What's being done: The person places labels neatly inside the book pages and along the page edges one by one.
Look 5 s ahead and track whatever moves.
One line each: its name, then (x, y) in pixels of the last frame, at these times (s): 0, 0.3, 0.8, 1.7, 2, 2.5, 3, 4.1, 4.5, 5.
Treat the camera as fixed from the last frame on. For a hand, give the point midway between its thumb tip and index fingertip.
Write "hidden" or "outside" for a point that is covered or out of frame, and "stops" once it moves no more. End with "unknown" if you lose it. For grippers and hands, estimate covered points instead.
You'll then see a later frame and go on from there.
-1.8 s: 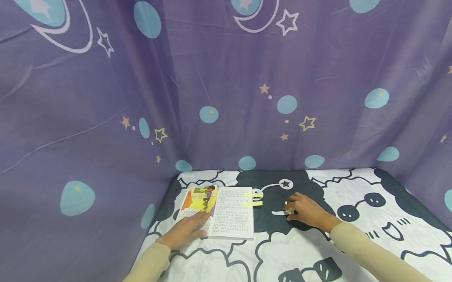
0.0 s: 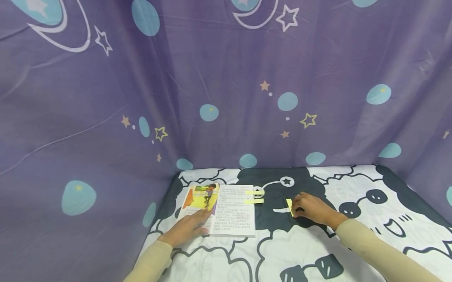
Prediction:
right hand: (289, 216) (289, 217) (287, 210) (283, 201) (284, 199) (284, 200) (285, 197) stops

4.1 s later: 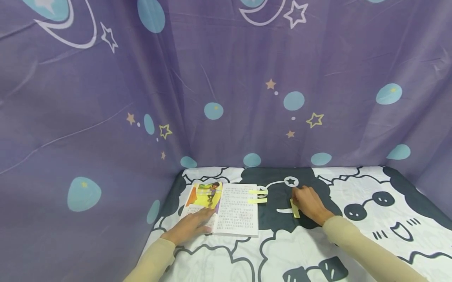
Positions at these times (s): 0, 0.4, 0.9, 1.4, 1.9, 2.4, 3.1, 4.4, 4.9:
yellow sticky label: (294, 204) (295, 204) (296, 204) (296, 203) (289, 201) (285, 199) (273, 205) (255, 211) (252, 213)
right hand: (290, 199) (291, 199) (292, 198) (290, 198) (284, 200) (280, 200) (269, 205) (248, 210) (247, 212)

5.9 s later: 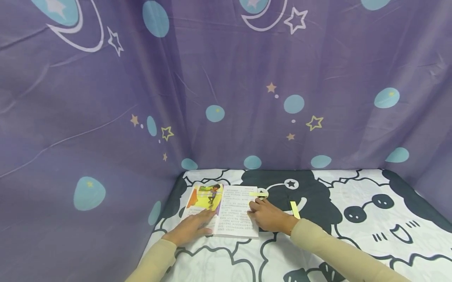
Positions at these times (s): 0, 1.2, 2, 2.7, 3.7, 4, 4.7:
right hand: (246, 216) (266, 219) (288, 219) (289, 213) (290, 204) stops

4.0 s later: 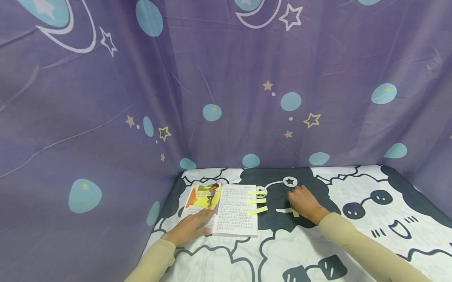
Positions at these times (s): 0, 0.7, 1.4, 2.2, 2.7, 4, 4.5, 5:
yellow sticky label: hidden hidden hidden (294, 206) (294, 205) (295, 204) (290, 203) (283, 207)
right hand: (288, 200) (287, 199) (288, 200) (288, 199) (289, 198) (290, 197) (283, 201) (278, 208)

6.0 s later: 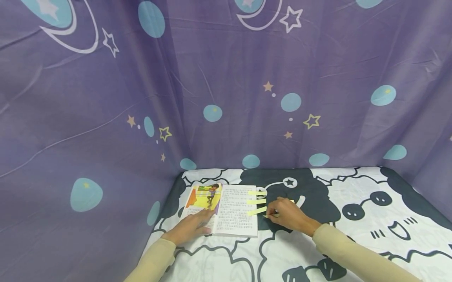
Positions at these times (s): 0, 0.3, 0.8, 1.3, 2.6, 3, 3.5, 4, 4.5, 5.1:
yellow sticky label: (268, 217) (265, 217) (258, 218) (251, 223) hidden (249, 224) (254, 225) (258, 224) stops
right hand: (264, 217) (260, 217) (252, 218) (247, 222) (247, 233) (245, 230) (254, 223) (270, 217) (283, 213) (286, 215)

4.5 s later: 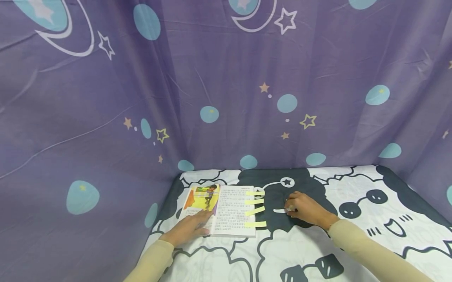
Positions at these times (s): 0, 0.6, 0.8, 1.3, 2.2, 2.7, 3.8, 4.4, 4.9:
yellow sticky label: (255, 211) (255, 211) (255, 211) (255, 211) hidden hidden (184, 192) (180, 208) (180, 208)
printed book page: (235, 210) (235, 210) (235, 210) (236, 209) (233, 205) (230, 200) (203, 201) (202, 205) (201, 206)
left hand: (206, 221) (206, 220) (207, 222) (221, 231) (215, 225) (216, 222) (204, 225) (209, 221) (210, 220)

